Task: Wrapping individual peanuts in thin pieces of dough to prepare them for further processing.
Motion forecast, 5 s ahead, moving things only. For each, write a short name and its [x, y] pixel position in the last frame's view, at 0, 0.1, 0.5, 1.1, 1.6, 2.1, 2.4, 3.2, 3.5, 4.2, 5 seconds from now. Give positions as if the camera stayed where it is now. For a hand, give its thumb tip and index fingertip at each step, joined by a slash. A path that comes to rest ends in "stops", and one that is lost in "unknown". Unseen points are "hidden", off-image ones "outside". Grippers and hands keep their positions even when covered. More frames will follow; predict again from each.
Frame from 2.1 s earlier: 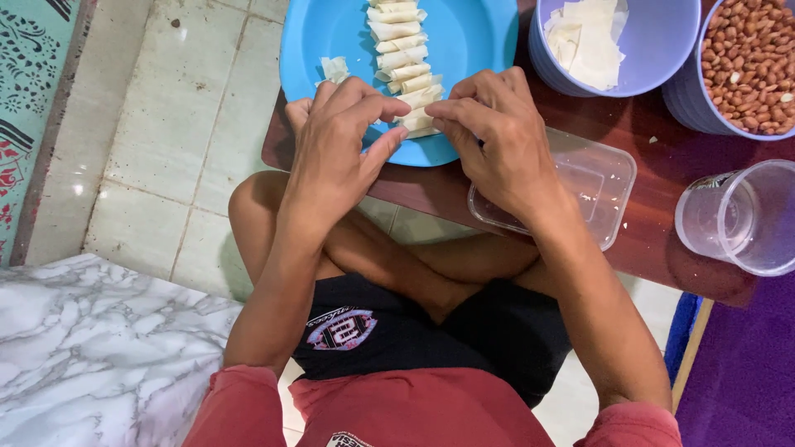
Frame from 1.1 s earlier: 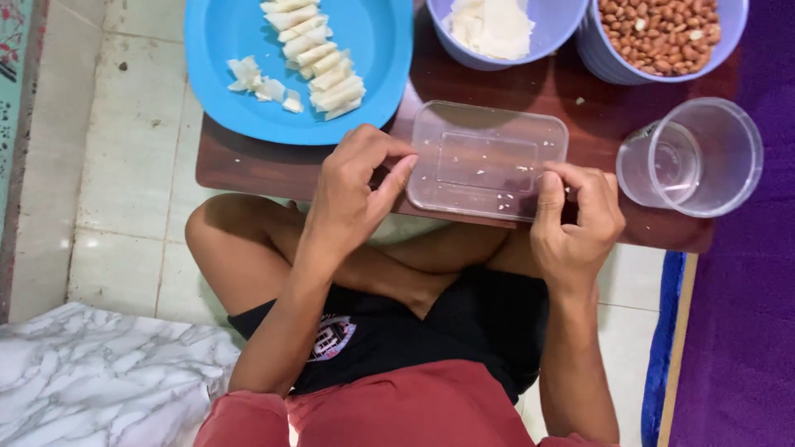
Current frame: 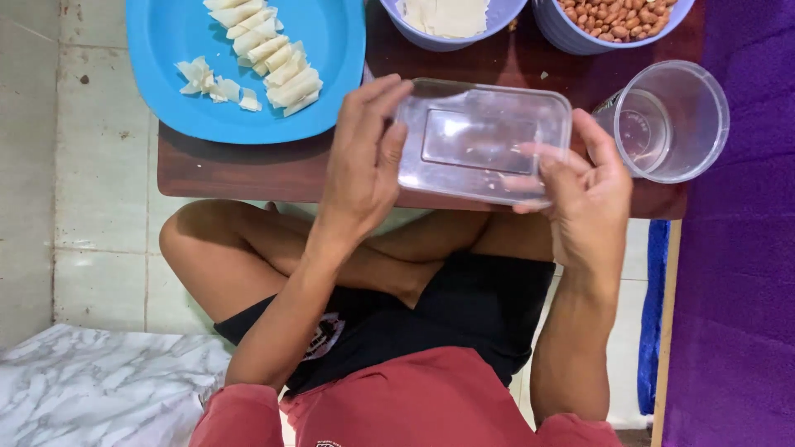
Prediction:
clear rectangular plastic lid: [479, 140] [488, 141] [435, 123] [214, 64] [244, 58] [497, 143] [522, 178] [664, 184] [680, 191] [687, 196] [696, 198]
left hand: [407, 127]/[409, 87] [382, 115]/[388, 77] [219, 121]/[226, 99] [210, 146]/[143, 106] [211, 132]/[178, 99] [377, 164]/[373, 138] [375, 158]/[375, 134] [534, 118]/[499, 42] [534, 119]/[530, 75] [539, 146]/[571, 121] [516, 172]/[482, 93]
right hand: [551, 164]/[577, 115] [561, 165]/[592, 113] [518, 168]/[554, 97] [304, 105]/[287, 28] [330, 104]/[330, 49] [551, 191]/[599, 146] [583, 215]/[605, 174] [718, 254]/[776, 221] [732, 265]/[788, 234] [743, 271]/outside [752, 277]/outside

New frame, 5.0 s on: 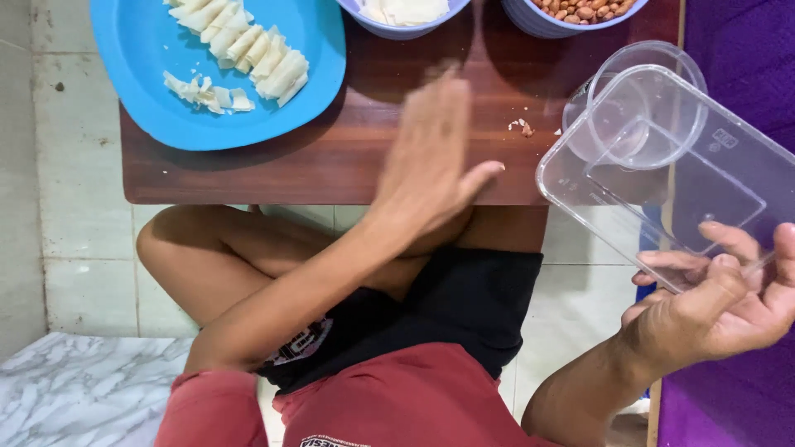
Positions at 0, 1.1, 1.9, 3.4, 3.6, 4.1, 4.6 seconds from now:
clear rectangular plastic lid: [677, 184] [602, 176] [372, 155] [411, 140] [414, 138] [404, 152] [404, 152]
left hand: [497, 164]/[457, 85] [413, 99]/[423, 85] [341, 137]/[364, 138] [444, 145]/[446, 96] stops
right hand: [736, 262]/outside [664, 240]/[700, 202] [459, 171]/[460, 146] [519, 172]/[528, 127] [523, 182]/[529, 139] [533, 177]/[557, 118] [530, 149]/[544, 70]

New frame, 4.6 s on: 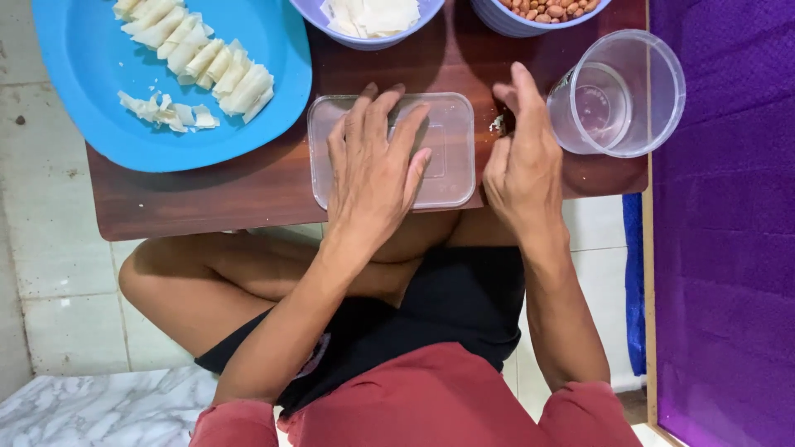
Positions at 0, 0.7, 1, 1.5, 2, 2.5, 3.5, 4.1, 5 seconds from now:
thin flat dough wrapper: hidden hidden hidden hidden hidden [395, 79] [412, 167] [416, 150] [422, 137]
left hand: [426, 153]/[422, 105] [394, 136]/[400, 139] [362, 132]/[379, 188] [368, 96]/[372, 65] [387, 61]/[386, 64] [374, 71]/[384, 58] [408, 171]/[417, 166] [400, 152]/[413, 137] [412, 151]/[405, 96]
right hand: [512, 148]/[520, 70] [438, 151]/[438, 163] [462, 142]/[452, 174] [415, 103]/[403, 81] [416, 139]/[405, 115] [454, 108]/[434, 74] [435, 158]/[431, 148] [440, 149]/[438, 139] [449, 139]/[447, 129]

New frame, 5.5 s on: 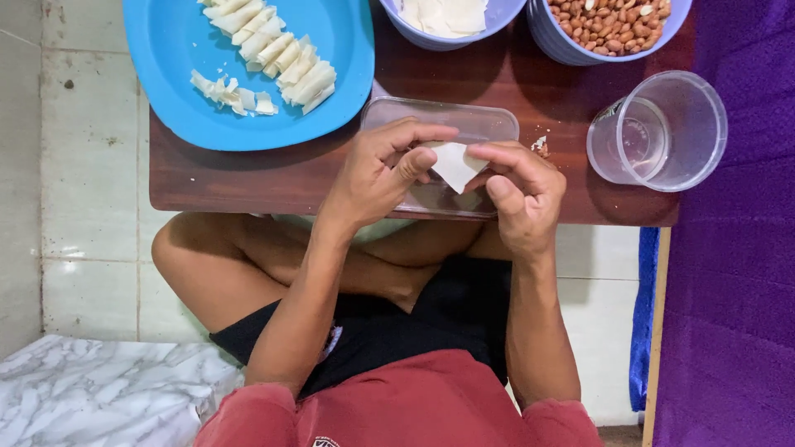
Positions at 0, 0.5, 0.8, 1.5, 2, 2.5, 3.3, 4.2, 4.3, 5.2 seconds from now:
thin flat dough wrapper: [455, 164] [448, 167] [441, 175] [437, 180] [453, 176] [458, 173] [449, 156] [448, 141] [451, 140] [464, 136]
left hand: [440, 151]/[457, 129] [455, 164]/[455, 158] [455, 171]/[451, 171] [453, 177]/[447, 172] [455, 165]/[458, 161] [455, 162]/[454, 158] [457, 159]/[447, 160] [444, 146]/[447, 143] [444, 147]/[448, 140] [466, 154]/[460, 163]
right hand: [490, 173]/[474, 149] [467, 161]/[472, 150] [456, 163]/[458, 167] [456, 165]/[458, 160] [462, 157]/[459, 158] [466, 157]/[463, 160] [471, 152]/[467, 156] [459, 159]/[460, 169] [462, 154]/[463, 172] [475, 157]/[472, 170]

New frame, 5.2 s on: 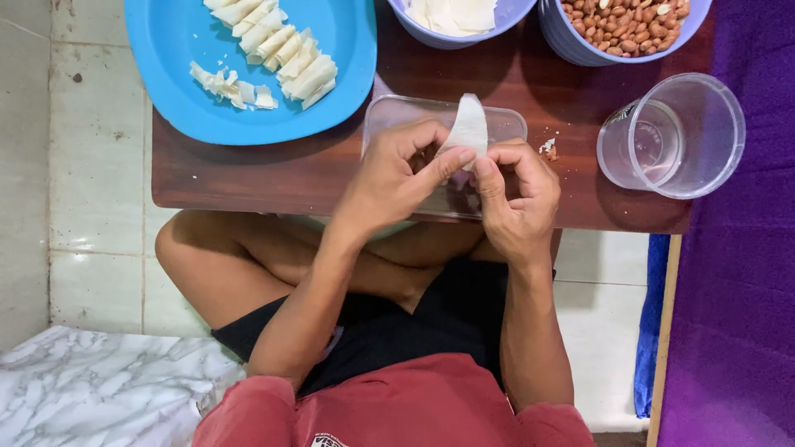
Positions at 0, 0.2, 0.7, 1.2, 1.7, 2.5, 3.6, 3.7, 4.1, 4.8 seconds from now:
thin flat dough wrapper: [467, 133] [459, 134] [459, 133] [466, 139] [467, 139] [439, 131] [437, 140] stops
left hand: [469, 152]/[463, 161] [464, 153]/[451, 170] [467, 150]/[453, 175] [473, 161]/[452, 174] [465, 154]/[457, 165] [458, 144]/[451, 159] [461, 160]/[460, 164] [467, 156]/[465, 160] stops
right hand: [478, 154]/[475, 168] [485, 149]/[475, 162] [475, 145]/[470, 149] [486, 145]/[479, 154] [490, 139]/[482, 149] [462, 155]/[464, 152] [466, 164]/[473, 168] [461, 167]/[472, 163] [465, 165]/[476, 165] [466, 164]/[476, 167]

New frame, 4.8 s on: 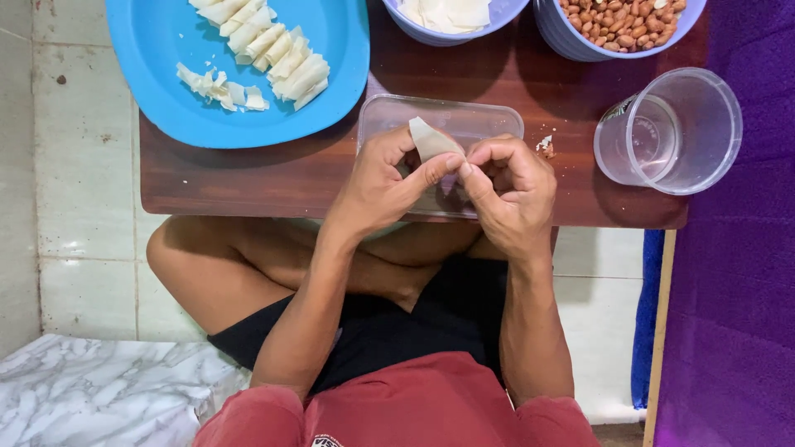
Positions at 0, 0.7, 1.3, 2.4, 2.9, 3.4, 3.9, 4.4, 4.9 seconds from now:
left hand: [458, 161]/[463, 161] [457, 157]/[463, 154] [458, 157]/[463, 154] [460, 158]/[464, 155] [461, 163]/[466, 159] [459, 162]/[463, 156] [456, 160]/[462, 155] [456, 159]/[461, 153] [448, 155]/[453, 142]

